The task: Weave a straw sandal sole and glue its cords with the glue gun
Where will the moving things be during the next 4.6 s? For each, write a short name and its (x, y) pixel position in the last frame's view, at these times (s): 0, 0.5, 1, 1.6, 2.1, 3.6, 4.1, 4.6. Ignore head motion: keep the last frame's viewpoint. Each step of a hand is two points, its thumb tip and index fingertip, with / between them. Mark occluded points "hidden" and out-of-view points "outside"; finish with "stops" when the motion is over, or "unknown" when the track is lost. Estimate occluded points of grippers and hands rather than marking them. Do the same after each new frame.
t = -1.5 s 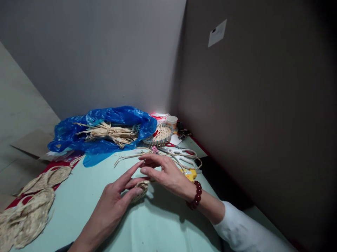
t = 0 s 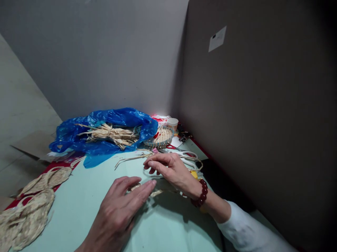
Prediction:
small woven straw sole with braided cord: (138, 188) (138, 188) hidden hidden (129, 194) (128, 211) (130, 203) (134, 217)
left hand: (134, 197)/(153, 183) (135, 202)/(155, 184) (144, 202)/(154, 202) (142, 198)/(153, 202) (135, 204)/(158, 200) unknown
right hand: (148, 163)/(144, 171) (144, 178)/(141, 186) (139, 192)/(143, 195) (138, 192)/(139, 195) (136, 192)/(137, 198) (153, 159)/(156, 173) (152, 208)/(152, 210) (146, 189)/(146, 191)

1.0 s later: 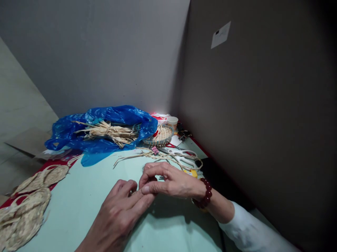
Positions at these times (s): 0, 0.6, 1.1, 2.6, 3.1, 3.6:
small woven straw sole with braided cord: hidden hidden (128, 193) (128, 212) (129, 203) (134, 218)
left hand: (143, 202)/(154, 202) (142, 198)/(153, 201) (135, 203)/(159, 200) unknown
right hand: (139, 191)/(143, 195) (137, 192)/(139, 194) (136, 192)/(137, 198) (154, 158)/(156, 172) (151, 207)/(152, 209) (147, 188)/(146, 190)

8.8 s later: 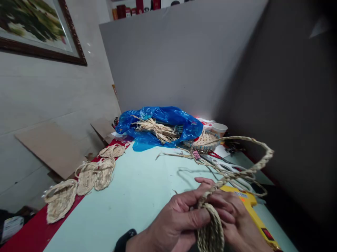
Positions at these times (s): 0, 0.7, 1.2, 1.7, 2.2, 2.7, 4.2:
small woven straw sole with braided cord: (211, 230) (198, 219) (193, 211) (203, 199) (195, 210) (188, 208) (206, 197)
left hand: (219, 217)/(232, 210) (207, 201)/(206, 177) (198, 196)/(191, 187) unknown

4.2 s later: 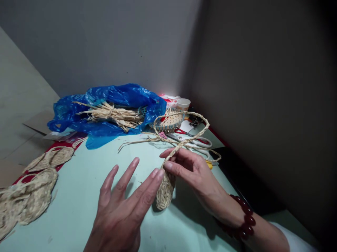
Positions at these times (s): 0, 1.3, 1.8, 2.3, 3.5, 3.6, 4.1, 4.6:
small woven straw sole with braided cord: (165, 188) (161, 208) (142, 189) (137, 187) (134, 194) (134, 195) (135, 196) (137, 195)
yellow hot glue gun: (209, 165) (209, 165) (209, 165) (199, 170) (191, 162) stops
left hand: (133, 204)/(161, 175) (154, 195)/(157, 187) (131, 185)/(134, 178) (135, 190)/(132, 180) (128, 191)/(133, 184) (127, 192)/(133, 185) (127, 195)/(134, 185) (126, 196)/(135, 187)
right hand: (164, 162)/(164, 159) (156, 180)/(158, 183) (204, 142)/(201, 142) (207, 185)/(207, 184) (203, 182)/(194, 186) (202, 182)/(196, 187) (204, 183)/(200, 189) (201, 184)/(194, 182)

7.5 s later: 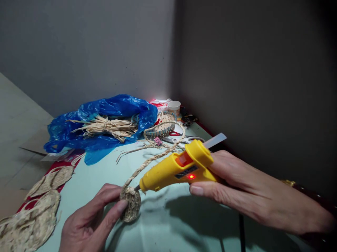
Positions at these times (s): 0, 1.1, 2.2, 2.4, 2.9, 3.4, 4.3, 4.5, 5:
small woven straw sole with braided cord: (130, 204) (128, 207) (129, 210) (128, 208) (122, 200) (110, 203) (116, 222) (119, 217) (118, 215)
yellow hot glue gun: (180, 169) (178, 169) (175, 171) (174, 173) (171, 164) (185, 176) hidden hidden (189, 182)
left hand: (124, 198)/(126, 199) (124, 193)/(122, 184) (128, 195)/(125, 182) (126, 193)/(123, 180) (120, 187)/(116, 180) (116, 189)/(114, 183) (123, 203)/(125, 202) (121, 199)/(122, 199) (118, 196)/(118, 195)
right hand: (189, 182)/(195, 190) (186, 183)/(207, 194) (183, 182)/(196, 193) (183, 190)/(196, 198) (176, 177)/(184, 194) (185, 183)/(200, 193) (141, 189)/(132, 190) (144, 193)/(134, 188) (144, 194)/(132, 183)

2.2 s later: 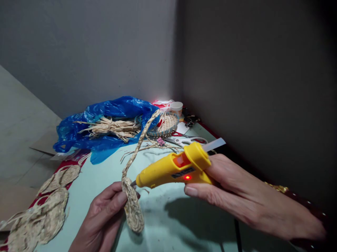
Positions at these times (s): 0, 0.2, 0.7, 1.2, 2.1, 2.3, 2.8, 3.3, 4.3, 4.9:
small woven straw sole with braided cord: (133, 206) (132, 204) (127, 198) (116, 199) (122, 216) (125, 213) (123, 211) (121, 207) (129, 197) (135, 230)
yellow hot glue gun: (177, 169) (176, 171) (173, 163) (187, 176) hidden hidden (192, 182) stops
left hand: (133, 192)/(129, 180) (130, 191)/(127, 178) (125, 185)/(120, 179) (121, 186)/(119, 181) (127, 199)/(130, 199) (126, 196)/(126, 196) (123, 193)/(123, 193) (124, 195)/(122, 191) (131, 185)/(129, 179) (73, 179)/(99, 162)
right hand: (184, 180)/(198, 191) (184, 187)/(197, 196) (178, 176)/(186, 192) (187, 183)/(202, 192) (145, 186)/(136, 188) (147, 190)/(138, 186) (148, 192)/(136, 181) (144, 199)/(132, 183) (137, 183)/(128, 178) (145, 215)/(149, 231)

